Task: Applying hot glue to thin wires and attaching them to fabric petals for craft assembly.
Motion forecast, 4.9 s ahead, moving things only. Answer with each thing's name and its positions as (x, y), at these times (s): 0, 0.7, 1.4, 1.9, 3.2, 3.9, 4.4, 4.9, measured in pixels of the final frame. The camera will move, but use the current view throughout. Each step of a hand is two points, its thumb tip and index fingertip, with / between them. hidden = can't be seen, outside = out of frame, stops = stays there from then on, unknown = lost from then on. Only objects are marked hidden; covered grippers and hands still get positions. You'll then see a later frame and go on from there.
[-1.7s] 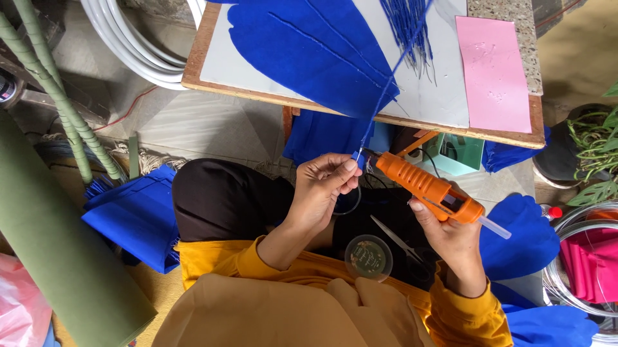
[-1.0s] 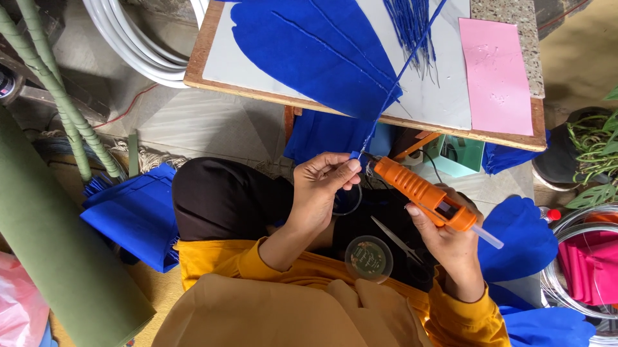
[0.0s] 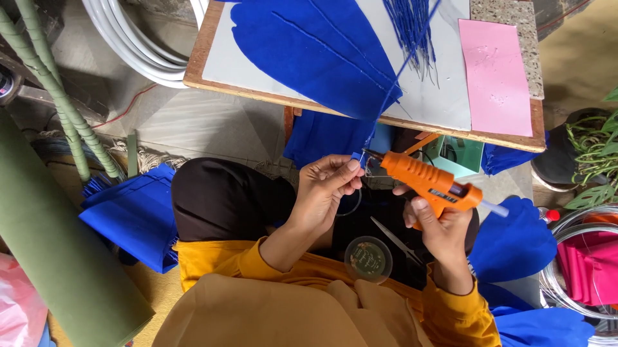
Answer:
orange hot glue gun: (432, 183) (568, 64) (520, 67) stops
thin blue-wrapped wire: (394, 83) (387, 81) (401, 90) (403, 94) (403, 93) (408, 95) (408, 94) (362, 102)
narrow blue fabric strip: (358, 158) (352, 159) (359, 165) (360, 172) (361, 169) (365, 170) (363, 169) (358, 178)
left hand: (357, 164)/(358, 162) (348, 167)/(350, 161) (359, 172)/(359, 166) (355, 182)/(354, 170) (354, 186)/(353, 168) (348, 177)/(358, 166) (352, 175)/(358, 172) (344, 153)/(354, 138)
right hand: (417, 195)/(413, 184) (542, 81)/(550, 84) (462, 149)/(441, 137) (366, 174)/(364, 172) (370, 175)/(367, 170) (369, 174)/(363, 168) (367, 168)/(365, 171) (356, 177)/(356, 175)

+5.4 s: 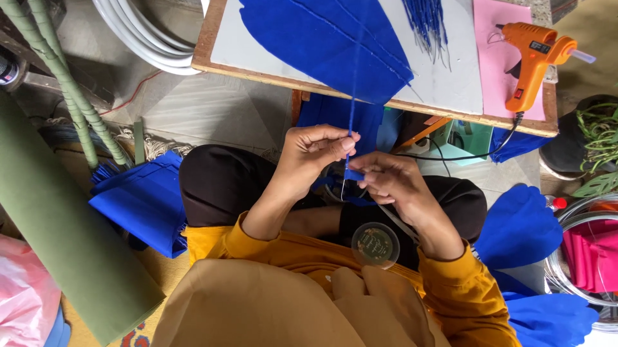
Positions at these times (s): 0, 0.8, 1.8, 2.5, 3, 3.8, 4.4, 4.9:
thin blue-wrapped wire: (353, 92) (362, 94) (342, 93) (334, 92) (341, 91) (345, 95) (341, 94) (328, 94)
narrow blue fabric strip: (354, 175) (345, 177) (341, 176) (332, 175) (338, 177) (330, 177) (330, 177) (344, 189)
left hand: (353, 143)/(355, 136) (358, 146)/(360, 139) (339, 144)/(342, 138) (334, 143)/(337, 137) (340, 145)/(343, 138) (345, 153)/(345, 151) (343, 153)/(343, 151) (341, 170)/(344, 162)
right hand: (369, 177)/(354, 167) (354, 176)/(348, 174) (387, 168)/(375, 140) (393, 165)/(392, 169) (402, 149)/(391, 178) (343, 179)/(338, 184) (342, 180)/(334, 185) (345, 181)/(342, 182)

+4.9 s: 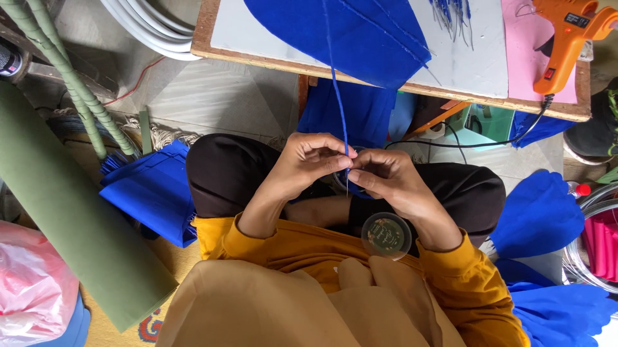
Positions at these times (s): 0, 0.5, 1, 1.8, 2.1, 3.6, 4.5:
thin blue-wrapped wire: (335, 82) (345, 78) (356, 82) (356, 84) (363, 84) (351, 85) (371, 91)
narrow blue fabric strip: (351, 183) (352, 177) (359, 175) (363, 177) (361, 177) (364, 178) (369, 185)
left hand: (349, 163)/(352, 155) (353, 151)/(352, 145) (351, 150)/(355, 154) (361, 150)/(368, 147) (357, 155)/(362, 156) (364, 153)/(361, 154) (363, 162)/(363, 163)
right hand: (353, 174)/(350, 176) (356, 165)/(354, 163) (360, 163)/(355, 162) (359, 164)/(359, 163) (365, 168)/(362, 171) (370, 164)/(367, 164) (371, 171)/(365, 176)

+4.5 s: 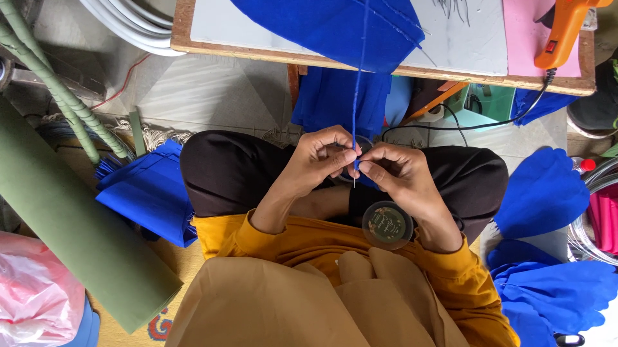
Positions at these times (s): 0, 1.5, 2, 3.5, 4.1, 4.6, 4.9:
thin blue-wrapped wire: (358, 77) (383, 70) (342, 36) (374, 91) (381, 89) (339, 53) (317, 38)
black-handled scissors: (451, 220) (451, 220) (451, 220) (408, 201) (409, 197) (456, 208) (456, 219)
narrow blue fabric strip: (361, 175) (369, 155) (351, 134) (384, 171) (388, 178) (358, 187) (358, 187)
left hand: (354, 152)/(355, 154) (369, 142)/(371, 138) (356, 127)/(355, 120) (394, 158)/(391, 152) (398, 165)/(397, 157) (379, 130)/(377, 122) (369, 123)/(365, 114)
right hand: (363, 161)/(356, 167) (372, 149)/(371, 147) (553, 86)/(569, 81) (390, 231)/(393, 195) (393, 225)/(399, 194) (447, 233)/(458, 220) (535, 129)/(571, 115)

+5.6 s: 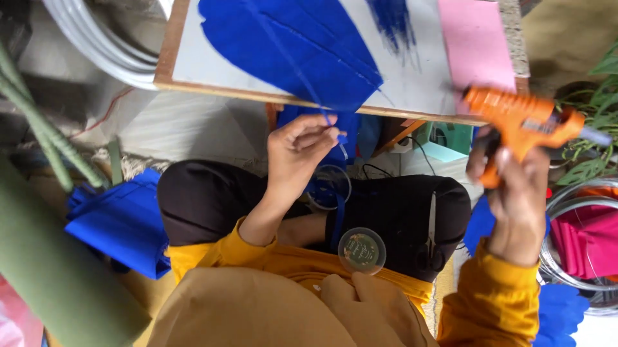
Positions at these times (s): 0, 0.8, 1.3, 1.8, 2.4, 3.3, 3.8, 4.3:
orange hot glue gun: (521, 123) (424, 185) (423, 187) (421, 192) (422, 191) (545, 139) (517, 42) (517, 42)
thin blue-wrapped wire: (297, 72) (316, 70) (316, 70) (313, 70) (312, 70) (292, 75) (279, 73) (295, 80)
left hand: (337, 139)/(333, 120) (348, 139)/(347, 125) (347, 141)/(346, 127) (345, 142)/(346, 127) (346, 143)/(347, 128) (337, 146)/(330, 129) (337, 146)/(331, 133) (346, 147)/(344, 134)
right hand: (500, 151)/(487, 130) (421, 207)/(428, 193) (423, 207)/(429, 193) (422, 213)/(428, 197) (422, 213)/(428, 196) (512, 155)/(516, 132) (495, 64)/(504, 68) (374, 158)/(367, 150)

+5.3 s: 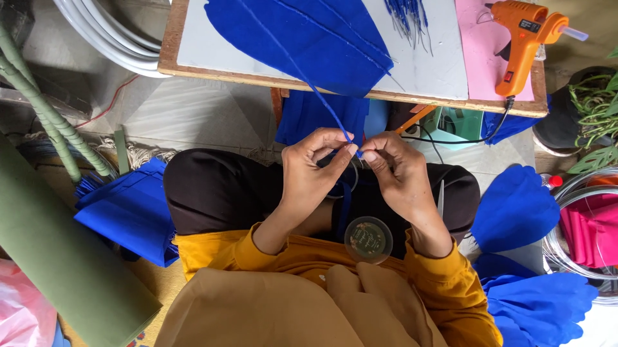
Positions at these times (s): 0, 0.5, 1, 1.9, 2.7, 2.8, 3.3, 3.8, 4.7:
thin blue-wrapped wire: (300, 73) (305, 74) (248, 81) (274, 146) (296, 168) (311, 171) (309, 169) (293, 168) (287, 104)
left hand: (353, 147)/(352, 137) (356, 144)/(349, 138) (356, 131)/(346, 133) (350, 139)/(343, 137) (357, 163)/(357, 165) (358, 166)/(360, 168) (356, 166)/(357, 167) (347, 159)/(344, 159) (343, 155)/(340, 145)
right hand: (368, 149)/(361, 153) (383, 150)/(360, 149) (387, 157)/(363, 130) (373, 153)/(364, 154) (367, 159)/(368, 161) (372, 162)/(372, 164) (376, 162)/(368, 159) (380, 153)/(384, 158) (363, 163)/(360, 157)

